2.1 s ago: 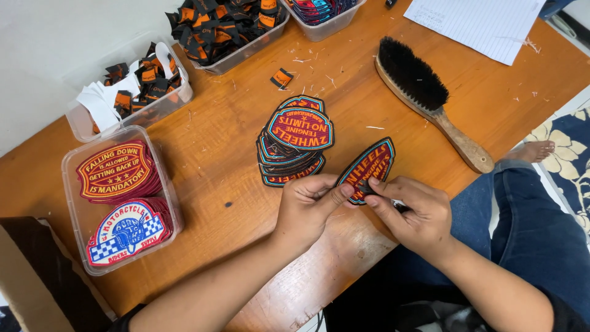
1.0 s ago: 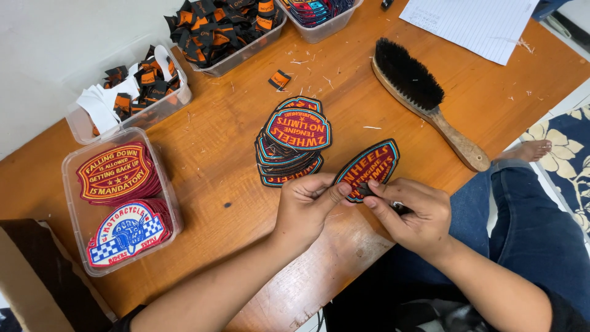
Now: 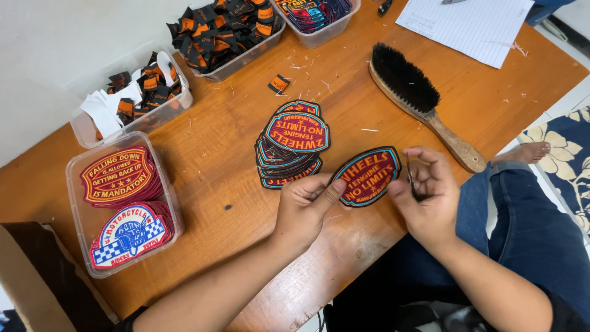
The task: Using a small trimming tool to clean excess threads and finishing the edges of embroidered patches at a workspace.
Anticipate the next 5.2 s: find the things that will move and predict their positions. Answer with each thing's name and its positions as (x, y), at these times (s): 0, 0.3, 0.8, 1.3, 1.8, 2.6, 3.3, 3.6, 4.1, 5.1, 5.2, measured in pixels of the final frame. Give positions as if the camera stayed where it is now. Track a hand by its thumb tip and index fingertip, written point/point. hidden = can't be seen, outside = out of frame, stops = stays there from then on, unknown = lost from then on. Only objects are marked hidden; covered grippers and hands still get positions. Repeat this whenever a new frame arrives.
red embroidered "2 Wheels" patch: (365, 177) (355, 184) (354, 184) (361, 182) (362, 181) (353, 192) (337, 175) stops
small black thread snips: (411, 181) (400, 189) (402, 180) (410, 175) (412, 176) (401, 187) (382, 194) stops
left hand: (344, 181)/(351, 178) (367, 194)/(358, 177) (329, 176)/(346, 183) (343, 181)/(356, 193) (331, 172)/(355, 198) (373, 200)/(366, 198) (353, 179)/(351, 177) (353, 179)/(351, 176) (357, 180)/(357, 178) (352, 176)/(351, 179) (353, 176)/(352, 179)
right hand: (392, 180)/(408, 153) (377, 179)/(378, 177) (385, 176)/(385, 187) (392, 173)/(388, 178) (393, 174)/(392, 181) (385, 186)/(382, 198) (367, 188)/(372, 173) (367, 187)/(371, 171) (365, 188)/(374, 173) (367, 190)/(375, 189) (367, 190)/(375, 188)

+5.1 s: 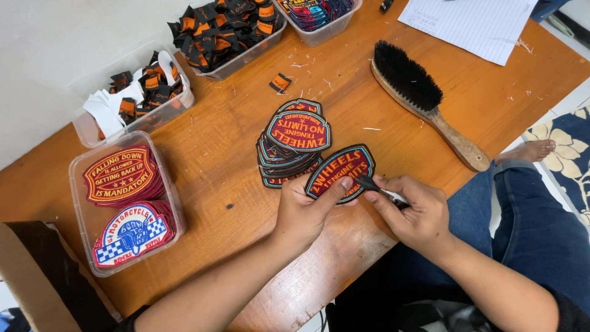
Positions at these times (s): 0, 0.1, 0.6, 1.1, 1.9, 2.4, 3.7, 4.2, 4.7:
right hand: (371, 191)/(379, 190) (371, 191)/(379, 189) (368, 190)/(375, 187) (369, 190)/(375, 186) (374, 188)/(375, 189) (382, 184)/(384, 186) (369, 189)/(375, 184) stops

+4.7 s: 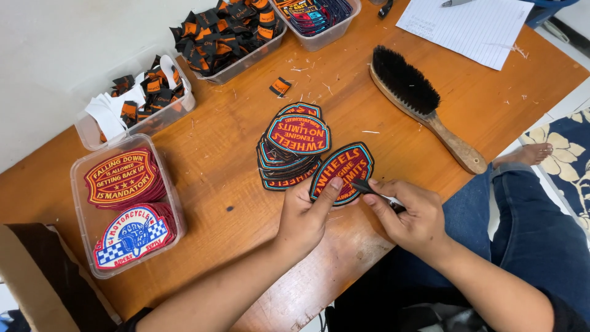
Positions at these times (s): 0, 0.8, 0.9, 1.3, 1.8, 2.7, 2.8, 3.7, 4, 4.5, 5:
left hand: (343, 175)/(357, 181) (343, 176)/(355, 178) (344, 175)/(356, 178) (343, 175)/(356, 177) (345, 176)/(358, 177) (340, 176)/(356, 178) (342, 176)/(358, 178) (336, 175)/(354, 177) (323, 183)/(333, 201) (330, 171)/(354, 173) (330, 170)/(355, 174)
right hand: (369, 193)/(373, 189) (364, 201)/(365, 200) (365, 199)/(367, 198) (366, 193)/(368, 190) (365, 190)/(369, 193) (366, 193)/(370, 191) (366, 194)/(370, 190) (366, 195)/(371, 192) (363, 197)/(366, 195) stops

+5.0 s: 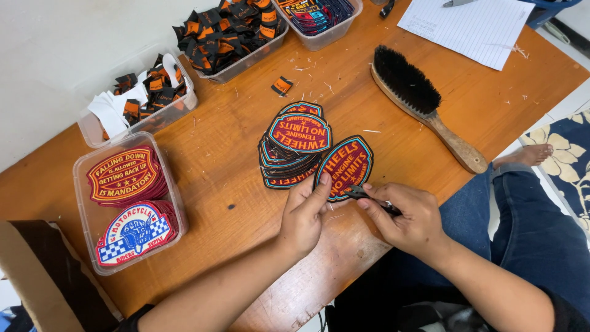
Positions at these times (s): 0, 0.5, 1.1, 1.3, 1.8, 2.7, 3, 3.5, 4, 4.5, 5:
left hand: (330, 167)/(355, 171) (332, 168)/(357, 168) (332, 168)/(354, 168) (334, 174)/(350, 165) (348, 185)/(353, 170) stops

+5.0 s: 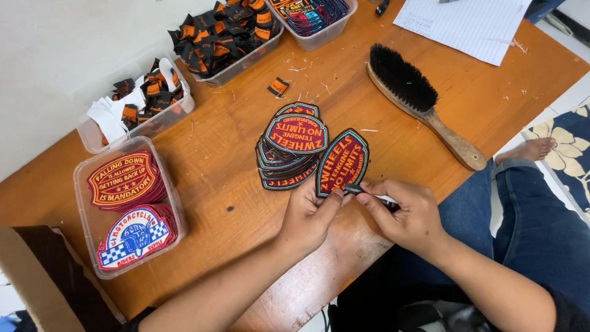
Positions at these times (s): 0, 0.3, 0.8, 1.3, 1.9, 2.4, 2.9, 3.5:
small black thread snips: (372, 196) (376, 193) (368, 222) (386, 198) (374, 200) stops
left hand: (349, 187)/(354, 173) (350, 188)/(357, 173) (326, 179)/(342, 168) (341, 189)/(347, 167) (342, 193)/(353, 174) (342, 197)/(358, 180) (343, 198)/(360, 186) (343, 195)/(360, 185)
right hand: (362, 195)/(366, 196) (368, 188)/(367, 187) (351, 225)/(342, 196) (374, 201)/(373, 177) (364, 195)/(362, 192) (365, 198)/(364, 194) stops

